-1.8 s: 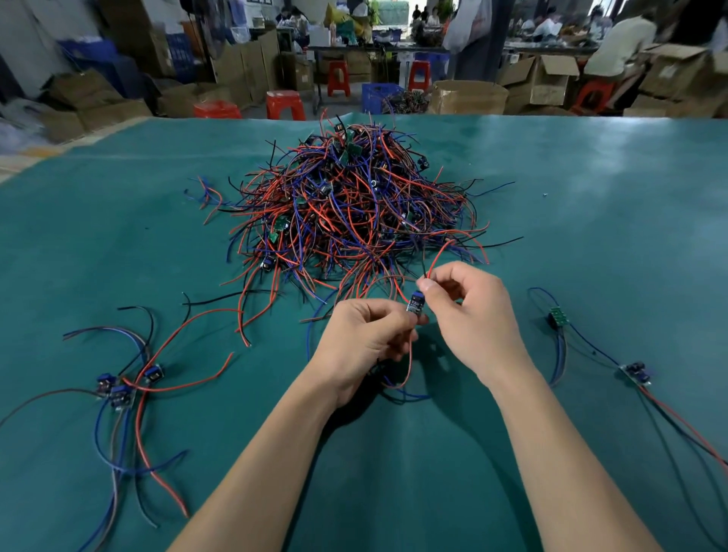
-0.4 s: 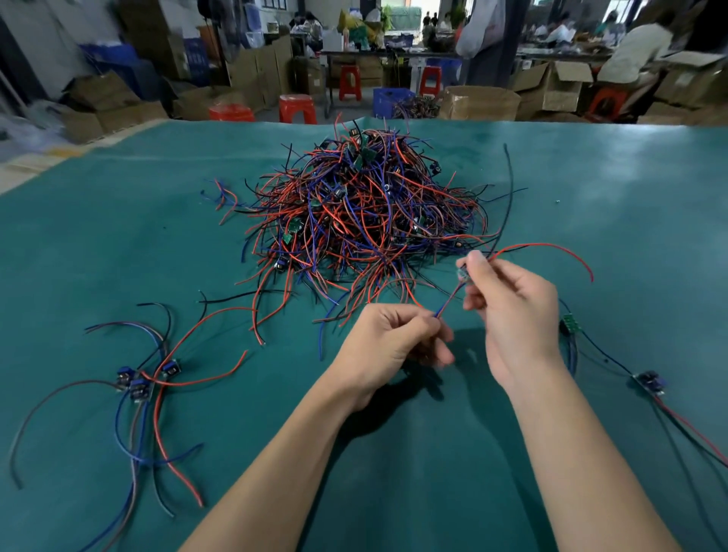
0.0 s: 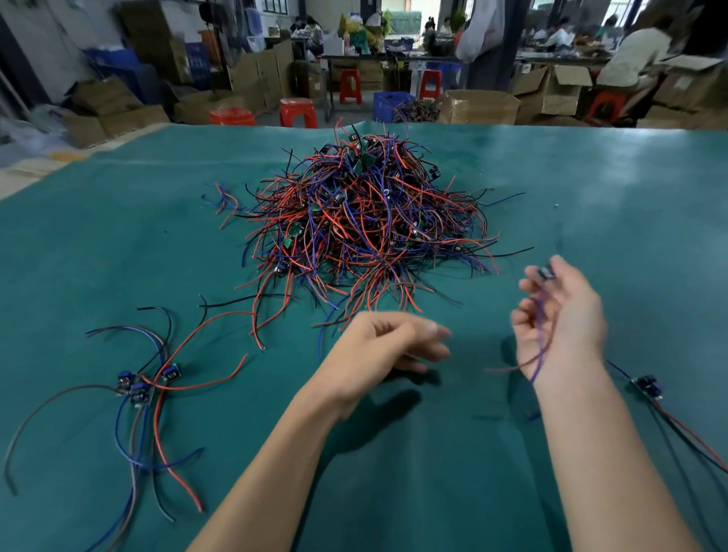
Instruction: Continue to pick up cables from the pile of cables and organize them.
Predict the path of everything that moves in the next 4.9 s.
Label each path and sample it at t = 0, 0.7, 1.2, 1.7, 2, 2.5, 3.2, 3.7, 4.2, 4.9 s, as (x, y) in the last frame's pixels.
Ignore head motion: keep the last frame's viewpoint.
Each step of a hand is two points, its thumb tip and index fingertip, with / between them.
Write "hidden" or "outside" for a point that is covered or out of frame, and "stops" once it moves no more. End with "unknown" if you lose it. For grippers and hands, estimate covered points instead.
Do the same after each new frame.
small circuit board with red, black and blue wires: (545, 273) (289, 348) (99, 403) stops
small circuit board with red, black and blue wires: hidden hidden hidden (411, 243) (403, 237) (423, 238) (415, 288) (422, 301) (402, 287) (610, 293)
right hand: (543, 259)/(526, 270) (374, 344)/(378, 311) (391, 331)/(399, 311) (408, 277)/(404, 257) (393, 240)/(404, 226) (413, 249)/(424, 228) (411, 293)/(409, 286) (421, 283)/(421, 291) (515, 269)/(495, 281) (630, 287)/(626, 295)

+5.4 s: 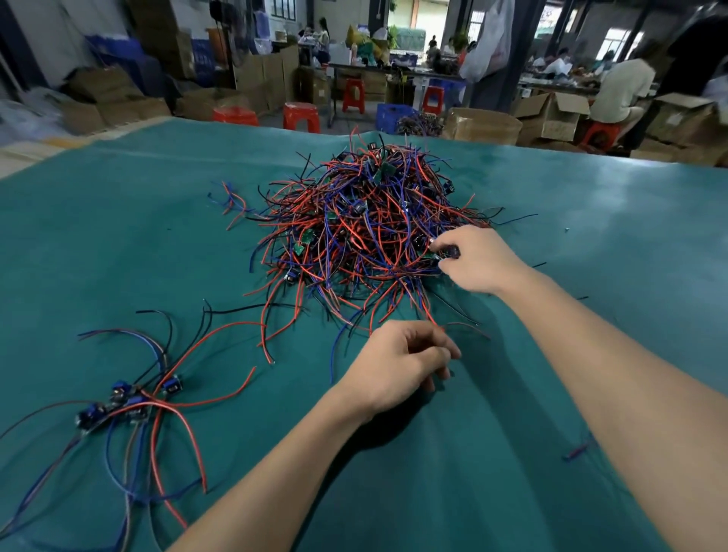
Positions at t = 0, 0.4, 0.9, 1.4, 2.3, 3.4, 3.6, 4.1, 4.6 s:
small circuit board with red, black and blue wires: (646, 344) (642, 357) (637, 373) stops
small circuit board with red, black and blue wires: (448, 252) (433, 243) (450, 318) (463, 324) (445, 315) hidden hidden hidden (640, 356)
small circuit board with red, black and blue wires: hidden hidden hidden hidden (437, 243) (437, 243) (434, 245) (500, 227) (477, 321)
left hand: (441, 355)/(455, 360) (434, 319)/(446, 326) (426, 318)/(431, 326) (454, 358)/(455, 357) (442, 329)/(444, 343) (440, 353)/(452, 354) (437, 351)/(452, 353) (435, 351)/(452, 343) (446, 311)/(456, 334)
right hand: (446, 260)/(429, 249) (487, 263)/(468, 262) (444, 334)/(450, 348) (464, 325)/(469, 319) (608, 304)/(589, 311) (510, 285)/(508, 287) (436, 260)/(432, 253) (489, 232)/(501, 226) (476, 317)/(478, 312)

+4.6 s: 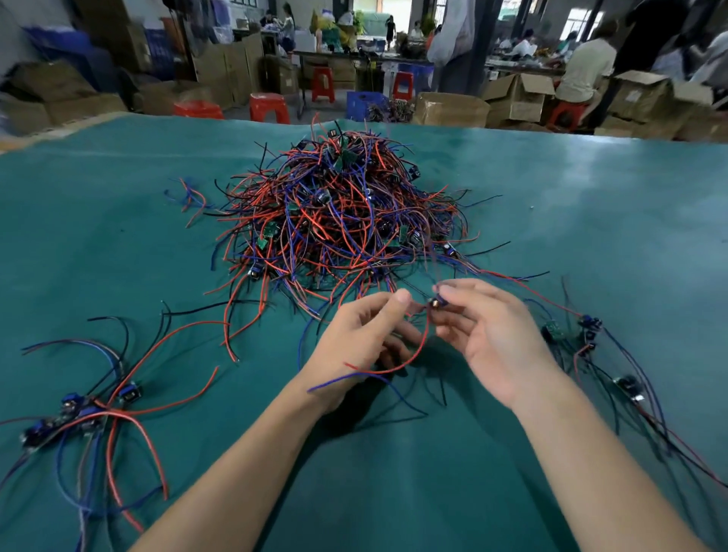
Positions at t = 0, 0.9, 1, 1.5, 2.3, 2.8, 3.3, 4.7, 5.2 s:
small circuit board with red, black and blue wires: (437, 302) (418, 315) (418, 319) (438, 328) (593, 316) hidden hidden (578, 335) (578, 335)
small circuit board with red, black and blue wires: (449, 249) (449, 249) (449, 249) (449, 249) (449, 249) (449, 249) (452, 252) (412, 320) (416, 330)
left hand: (406, 294)/(420, 316) (415, 320)/(415, 335) (417, 326)/(415, 334) (421, 337)/(425, 346) (413, 322)/(416, 335) (398, 326)/(408, 318) (396, 324)/(405, 312) (405, 322)/(415, 312) (409, 325)/(415, 320)
right hand: (437, 298)/(438, 293) (418, 305)/(420, 301) (419, 304)/(423, 301) (526, 267)/(530, 272) (577, 280)/(581, 288) (456, 250)/(440, 243) (466, 258)/(442, 246) (400, 337)/(418, 311) (414, 313)/(425, 307)

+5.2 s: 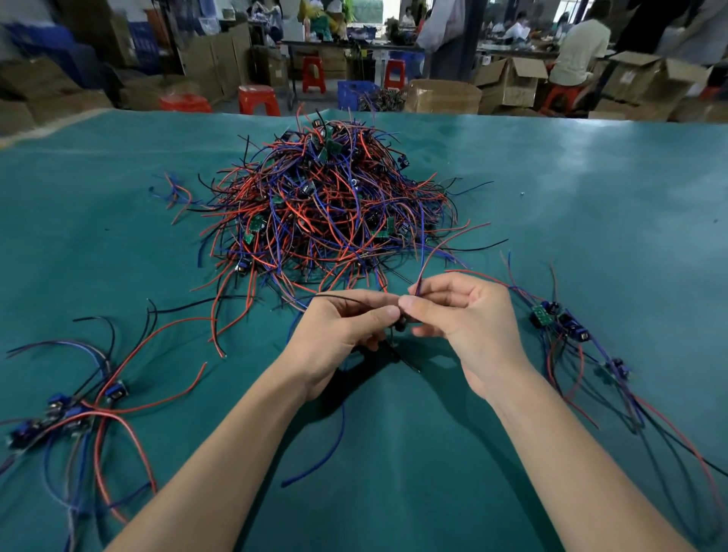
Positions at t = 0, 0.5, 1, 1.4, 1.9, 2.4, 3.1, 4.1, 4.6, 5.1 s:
small circuit board with red, black and blue wires: (400, 319) (403, 309) (382, 290) (412, 290) (545, 340) (541, 342) (536, 346) stops
small circuit board with red, black and blue wires: hidden hidden hidden (385, 228) (385, 228) (384, 242) (423, 238) (413, 301) (487, 259) (394, 299)
left hand: (396, 315)/(403, 309) (400, 316)/(398, 311) (373, 288)/(383, 285) (380, 288)/(397, 288) (366, 283)/(386, 303) (365, 285)/(387, 304) (376, 295)/(388, 299) (396, 310)/(405, 302) (376, 280)/(400, 288) (385, 292)/(403, 286)
right hand: (401, 302)/(411, 295) (421, 285)/(434, 289) (499, 262)/(495, 267) (395, 289)/(404, 277) (547, 301)/(554, 311) (387, 261)/(375, 246) (486, 212)/(483, 210) (419, 290)/(438, 293) (486, 256)/(492, 242) (395, 311)/(410, 292)

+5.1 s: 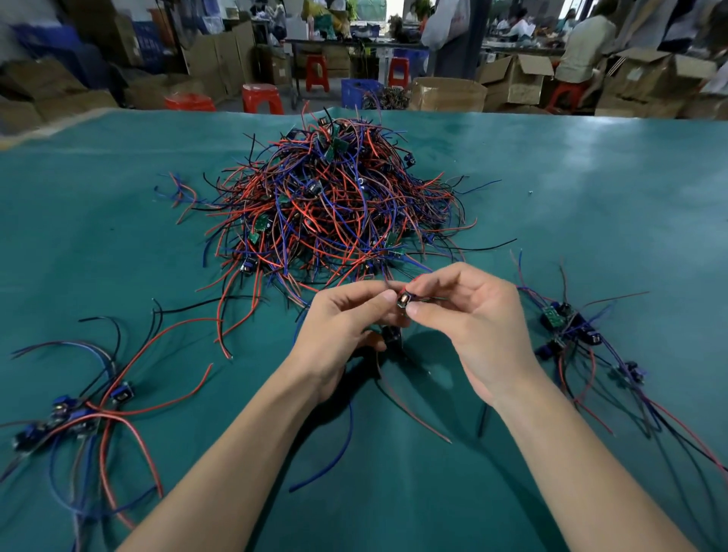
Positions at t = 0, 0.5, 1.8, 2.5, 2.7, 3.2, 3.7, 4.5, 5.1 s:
small circuit board with red, black and blue wires: (404, 300) (396, 311) (615, 380) hidden hidden hidden hidden (649, 320) (649, 320)
green circuit board with thin wires: (391, 335) (391, 335) hidden (405, 306) (406, 303) (461, 278) (529, 369) stops
small circuit board with red, black and blue wires: (395, 256) (395, 256) (395, 256) (395, 256) (395, 256) (395, 256) (395, 256) (416, 235) (402, 295)
left hand: (394, 294)/(412, 287) (394, 291)/(396, 293) (401, 328)/(399, 306) (415, 318)/(401, 287) (403, 307)/(400, 298) (403, 306)/(408, 325) (383, 299)/(394, 313) (377, 295)/(388, 296) (400, 292)/(411, 301)
right hand: (404, 312)/(420, 294) (406, 303)/(397, 280) (628, 253)/(623, 269) (405, 304)/(400, 301) (412, 303)/(408, 294) (457, 281)/(454, 269) (623, 259)/(615, 261) (411, 247)/(415, 231) (393, 315)/(396, 290)

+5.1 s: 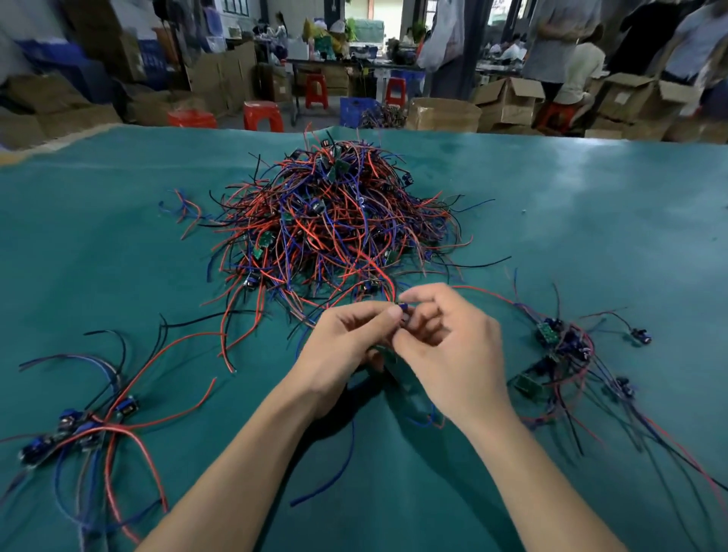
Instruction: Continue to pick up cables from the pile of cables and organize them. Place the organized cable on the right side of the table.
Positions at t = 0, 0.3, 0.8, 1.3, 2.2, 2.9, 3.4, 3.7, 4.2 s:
small circuit board with red, black and blue wires: (404, 312) (398, 310) (413, 322) (423, 335) (518, 242) (173, 369) stops
small circuit board with red, black and blue wires: (370, 286) (370, 286) (370, 286) (370, 286) (370, 286) (379, 268) (387, 255) (480, 213) (421, 317)
left hand: (401, 309)/(412, 317) (396, 316)/(416, 319) (417, 324)/(431, 355) (428, 338)/(433, 371) (424, 359)/(435, 375) (424, 367)/(438, 357) (420, 361)/(435, 353) (415, 345)/(425, 343) (422, 324)/(426, 338)
right hand: (394, 331)/(398, 306) (411, 300)/(411, 314) (427, 292)/(428, 307) (553, 263)/(548, 274) (520, 221)/(510, 242) (341, 285)/(332, 277) (390, 251)/(388, 245) (477, 188)/(490, 190) (422, 299)/(428, 308)

